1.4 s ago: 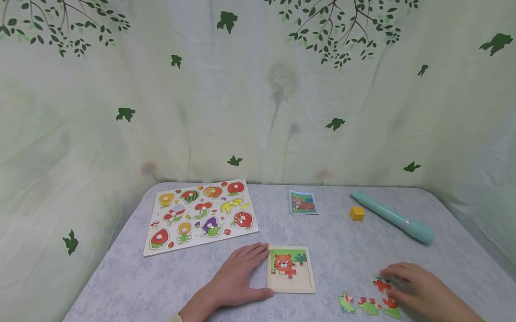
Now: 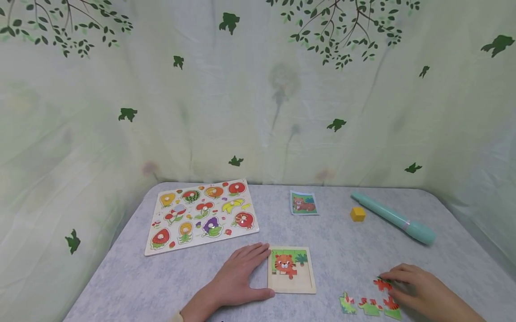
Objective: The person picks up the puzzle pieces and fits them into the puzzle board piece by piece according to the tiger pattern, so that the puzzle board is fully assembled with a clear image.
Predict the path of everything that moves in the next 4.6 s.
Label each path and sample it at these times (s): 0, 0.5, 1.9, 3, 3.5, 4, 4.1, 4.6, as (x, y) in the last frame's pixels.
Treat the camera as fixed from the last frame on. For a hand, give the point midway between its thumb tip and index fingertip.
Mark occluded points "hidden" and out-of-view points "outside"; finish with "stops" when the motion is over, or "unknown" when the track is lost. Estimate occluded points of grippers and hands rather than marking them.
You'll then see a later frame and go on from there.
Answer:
orange tiger-body puzzle piece: (383, 284) (380, 281) (364, 269) (350, 262) (341, 260) (333, 259) (331, 260) (323, 260)
right hand: (375, 288) (371, 284) (356, 270) (342, 264) (335, 261) (326, 261) (325, 261) (317, 261)

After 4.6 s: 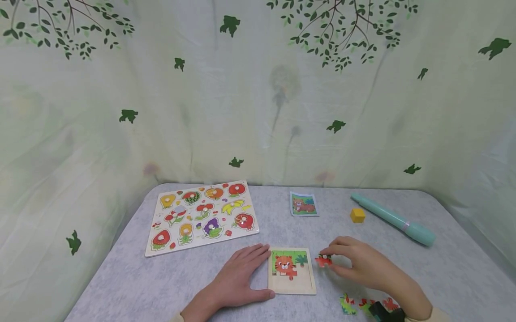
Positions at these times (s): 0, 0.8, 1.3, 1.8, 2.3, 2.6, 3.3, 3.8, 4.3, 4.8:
orange tiger-body puzzle piece: (323, 261) (312, 264) (306, 267) (302, 269) stops
right hand: (317, 262) (304, 265) (299, 268) (296, 272) (295, 274) (296, 275) (296, 275) (296, 273) (304, 274) (311, 275)

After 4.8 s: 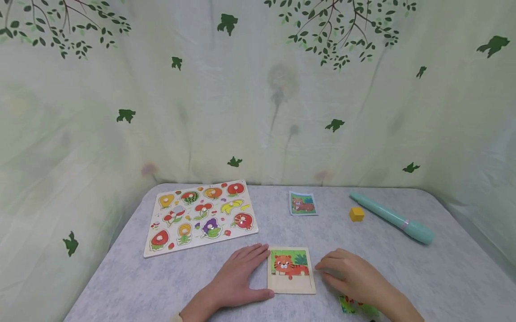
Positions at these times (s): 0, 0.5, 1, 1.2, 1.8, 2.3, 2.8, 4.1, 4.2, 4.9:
light green corner puzzle piece: (347, 304) (347, 304) (347, 304) (347, 304) (347, 304) (347, 304) (346, 300) (343, 291) stops
right hand: (311, 275) (317, 278) (320, 280) (321, 281) (324, 284) (327, 294) (331, 295) (334, 291) (334, 290) (330, 288)

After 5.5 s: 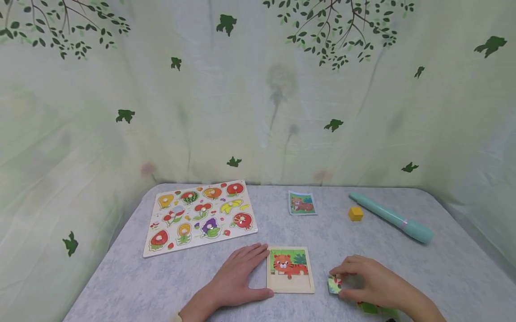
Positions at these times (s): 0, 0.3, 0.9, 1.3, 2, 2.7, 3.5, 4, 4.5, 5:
light green corner puzzle piece: (335, 284) (331, 282) (324, 279) (318, 278) (308, 274) (301, 275) (289, 276) (282, 278) (279, 281) (276, 282)
right hand: (325, 284) (323, 281) (315, 279) (310, 278) (301, 274) (292, 275) (282, 276) (276, 280) (272, 283) (271, 284)

